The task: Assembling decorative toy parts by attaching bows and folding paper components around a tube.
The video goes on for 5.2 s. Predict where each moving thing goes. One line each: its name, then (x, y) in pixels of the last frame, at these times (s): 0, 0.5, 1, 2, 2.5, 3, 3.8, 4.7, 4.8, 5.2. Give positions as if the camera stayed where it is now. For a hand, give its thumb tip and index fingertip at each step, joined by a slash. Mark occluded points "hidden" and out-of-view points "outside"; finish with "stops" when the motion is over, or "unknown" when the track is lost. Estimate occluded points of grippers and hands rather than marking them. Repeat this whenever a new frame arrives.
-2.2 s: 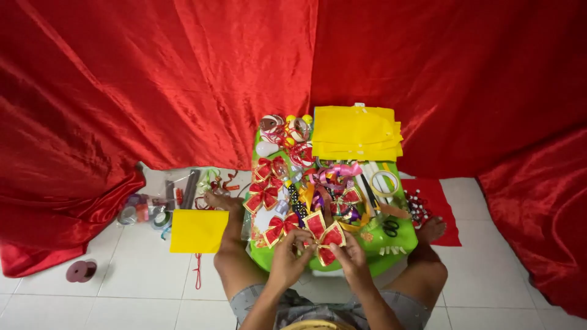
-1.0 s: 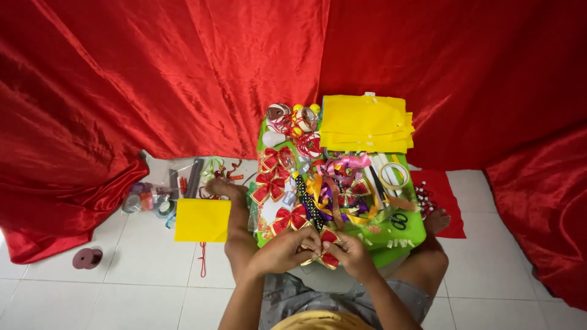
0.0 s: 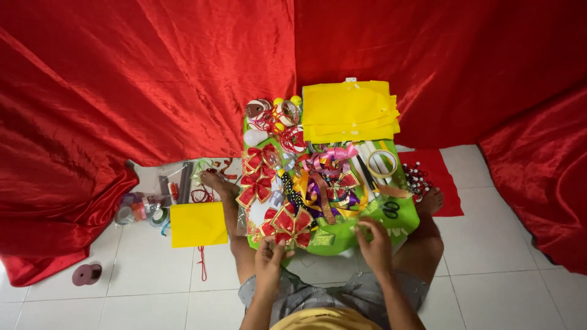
red bow with gold trim: (290, 227) (291, 226) (300, 231) (304, 234) (302, 234) (304, 234) (303, 236) (304, 239) stops
left hand: (283, 242)/(280, 245) (284, 240)/(280, 241) (291, 241)/(288, 241) (294, 241)/(294, 240) (293, 240)/(293, 242) (295, 241)/(294, 244) (296, 242)/(294, 243) (306, 247)/(302, 244) stops
right hand: (356, 228)/(358, 223) (365, 239)/(363, 227) (364, 236)/(363, 232) (314, 239)/(308, 235) (308, 242)/(304, 239) (307, 248)/(304, 244) (308, 242)/(306, 246) (312, 243)/(308, 249) stops

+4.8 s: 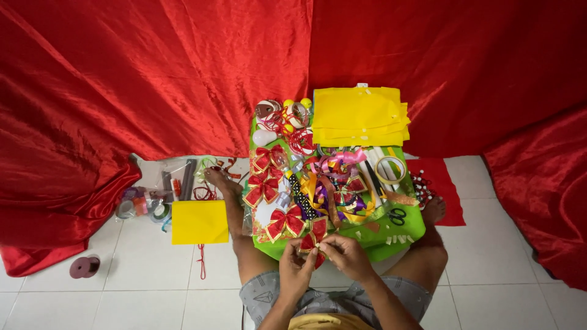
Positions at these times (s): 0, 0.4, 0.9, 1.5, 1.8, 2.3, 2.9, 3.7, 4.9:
red bow with gold trim: (315, 240) (317, 241) (325, 242) (311, 239) (310, 239) (309, 247) (296, 241) (268, 237) (315, 229)
black polka-dot tube with clear bulb tip: (298, 192) (298, 192) (298, 192) (298, 192) (298, 192) (298, 192) (298, 192) (298, 194) (339, 198)
left hand: (315, 249)/(309, 246) (317, 248)/(313, 246) (313, 253)/(315, 240) (309, 255)/(306, 248) (309, 255)/(306, 248) (288, 260)/(293, 243) (292, 257)/(287, 238) (262, 247)/(261, 233) (307, 226)/(312, 219)
right hand: (321, 246)/(319, 252) (322, 244)/(321, 253) (331, 238)/(333, 249) (316, 244)/(313, 252) (315, 243)/(312, 251) (317, 244)/(315, 251) (306, 242)/(297, 246) (304, 219)/(311, 202) (334, 234)/(336, 214)

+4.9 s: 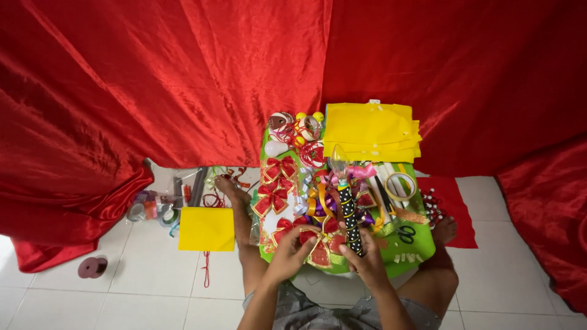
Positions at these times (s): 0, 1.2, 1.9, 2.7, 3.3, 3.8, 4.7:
black polka-dot tube with clear bulb tip: (349, 213) (359, 215) (355, 219) (332, 239) (319, 242) (323, 234) (321, 240)
left hand: (316, 238)/(321, 232) (314, 246)/(318, 241) (318, 246)/(317, 241) (317, 242)/(311, 236) (306, 239)/(307, 237) stops
right hand: (342, 248)/(344, 228) (345, 247)/(351, 236) (343, 249)/(347, 240) (335, 263)/(342, 249) (326, 264)/(330, 251) stops

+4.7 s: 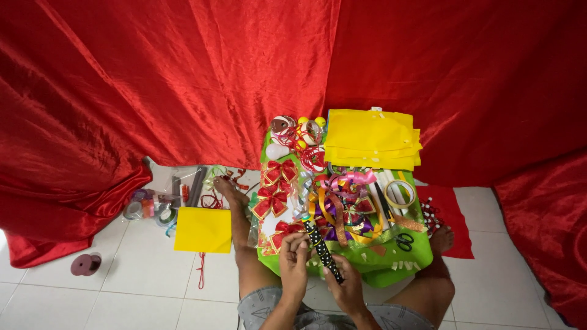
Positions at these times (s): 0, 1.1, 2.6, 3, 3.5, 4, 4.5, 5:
black polka-dot tube with clear bulb tip: (319, 244) (319, 247) (316, 250) (308, 249) (307, 255) stops
left hand: (303, 243)/(304, 237) (319, 243)/(307, 237) (316, 251)/(307, 242) (299, 247)/(293, 239) (304, 249)/(284, 228) (301, 254)/(298, 238) (310, 257)/(307, 237) (305, 255)/(300, 234)
right hand: (324, 268)/(325, 259) (323, 267)/(328, 254) (310, 275)/(324, 237) (327, 276)/(322, 263) (322, 279)/(321, 262) (324, 279)/(327, 262) stops

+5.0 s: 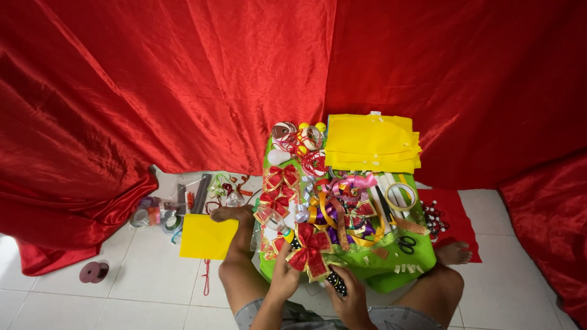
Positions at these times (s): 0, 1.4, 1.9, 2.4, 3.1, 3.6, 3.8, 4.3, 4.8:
red bow with gold trim: (310, 250) (315, 254) (315, 254) (337, 231) (329, 226) (309, 243) (309, 243) (323, 246) (348, 218)
black polka-dot tube with clear bulb tip: (312, 260) (315, 263) (316, 264) (330, 235) (325, 242) (316, 254) (315, 253) (325, 248) (352, 225)
left hand: (306, 259)/(301, 238) (283, 236)/(275, 223) (286, 236)/(280, 224) (320, 253)/(322, 243) (315, 253)/(310, 229) (309, 244)/(297, 229) (311, 244)/(298, 230) (315, 246)/(312, 227) (315, 254)/(320, 255)
right hand: (325, 281)/(330, 264) (333, 286)/(331, 276) (334, 288)/(331, 274) (338, 265)/(330, 267) (331, 271)/(324, 272) (328, 282)/(335, 265) (328, 282)/(334, 266) (335, 278)/(329, 272) (345, 257)/(343, 247)

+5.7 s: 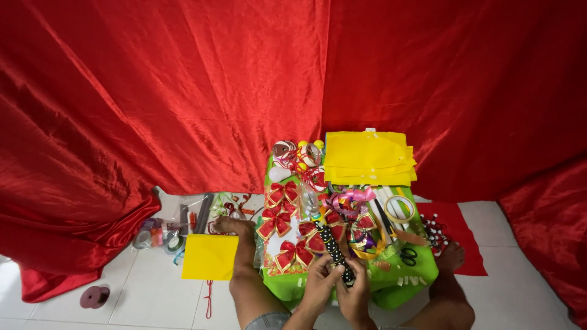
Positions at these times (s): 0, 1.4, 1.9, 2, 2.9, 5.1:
red bow with gold trim: (325, 235) (305, 240) (310, 243) (310, 243) (306, 215) (294, 111)
black polka-dot tube with clear bulb tip: (330, 245) (317, 241) (323, 256) (322, 257) (310, 226) (294, 110)
left hand: (343, 265)/(338, 270) (319, 268)/(318, 259) (327, 278)/(328, 267) (327, 278)/(328, 266) (320, 251)/(316, 259) (304, 130)/(301, 130)
right hand: (338, 272)/(347, 259) (307, 251)/(323, 221) (328, 239)/(335, 228) (325, 240)/(334, 229) (328, 265)/(332, 253) (433, 262)/(449, 260)

